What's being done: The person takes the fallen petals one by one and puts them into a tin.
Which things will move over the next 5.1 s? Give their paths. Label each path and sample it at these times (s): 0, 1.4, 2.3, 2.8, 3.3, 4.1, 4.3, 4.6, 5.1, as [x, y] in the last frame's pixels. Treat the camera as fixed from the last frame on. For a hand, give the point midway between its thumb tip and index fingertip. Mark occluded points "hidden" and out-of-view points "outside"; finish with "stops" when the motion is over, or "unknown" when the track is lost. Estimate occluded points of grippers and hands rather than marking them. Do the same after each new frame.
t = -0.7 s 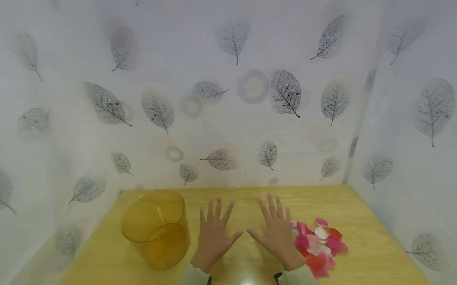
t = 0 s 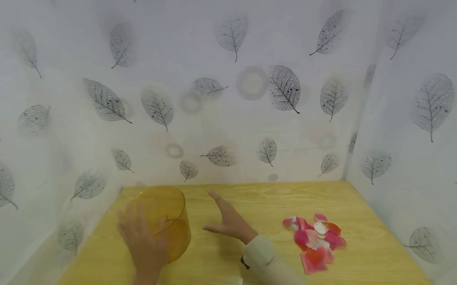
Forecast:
amber translucent tin: [160, 225] [200, 218] stops
pale pink petal: [311, 236] [311, 236] [311, 236] [311, 236] [312, 232] [310, 219] [309, 217] [304, 210] [255, 183]
left hand: [150, 211] [168, 209] [209, 225] stops
right hand: [206, 210] [219, 211] [304, 223] [309, 233] [311, 232] [311, 219] [309, 215] [304, 207] [254, 183]

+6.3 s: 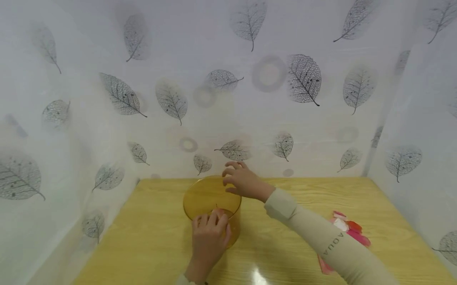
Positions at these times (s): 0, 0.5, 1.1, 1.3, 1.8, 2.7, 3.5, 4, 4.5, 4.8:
left hand: [225, 222] [226, 217] [227, 219] [228, 228] [227, 231] [226, 225] stops
right hand: [225, 190] [271, 197] [309, 209] [314, 210] [306, 215] [297, 219] [299, 221] stops

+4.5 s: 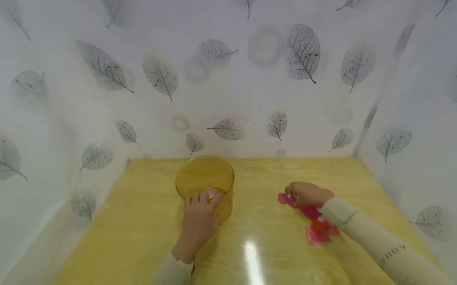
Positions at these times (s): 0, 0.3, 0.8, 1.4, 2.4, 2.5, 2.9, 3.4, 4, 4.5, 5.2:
small magenta petal: [292, 201] [292, 199] [292, 186] [234, 158] [211, 194] stops
rose pink petal: [283, 198] [283, 198] [283, 198] [283, 198] [283, 198] [283, 198] [283, 198] [282, 198] [283, 195] [277, 185] [226, 164]
right hand: [291, 202] [293, 201] [292, 192] [233, 163] [262, 174] [270, 180] [281, 199] [281, 198] [284, 198] [278, 187] [225, 167]

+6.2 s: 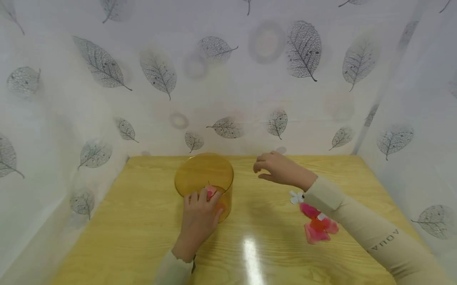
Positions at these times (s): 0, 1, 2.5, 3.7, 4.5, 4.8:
large magenta petal: [308, 210] [308, 208] [251, 160] [216, 170] hidden hidden
right hand: [257, 177] [307, 211] [249, 166] [219, 175] [295, 178] [311, 190]

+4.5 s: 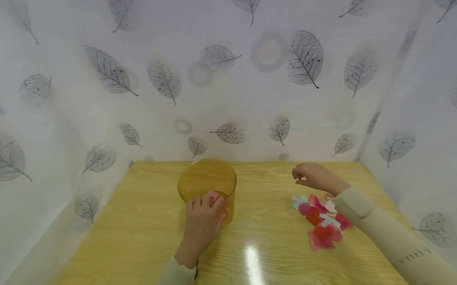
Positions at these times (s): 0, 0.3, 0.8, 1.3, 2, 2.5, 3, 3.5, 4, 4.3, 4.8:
coral pink petal: [315, 202] [315, 202] [315, 202] [315, 202] [315, 198] [273, 169] [225, 174] hidden hidden hidden hidden
right hand: [297, 183] [313, 195] [317, 208] [320, 209] [316, 196] [274, 169] [225, 174] [231, 173] [281, 185] [300, 202] [302, 210]

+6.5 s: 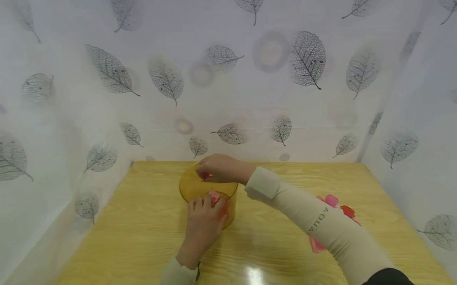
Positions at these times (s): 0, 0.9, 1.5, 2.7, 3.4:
bright pink petal: [331, 200] [331, 200] [331, 200] [335, 203] [302, 172]
right hand: [204, 182] [252, 174] [320, 189] [332, 204] [299, 176]

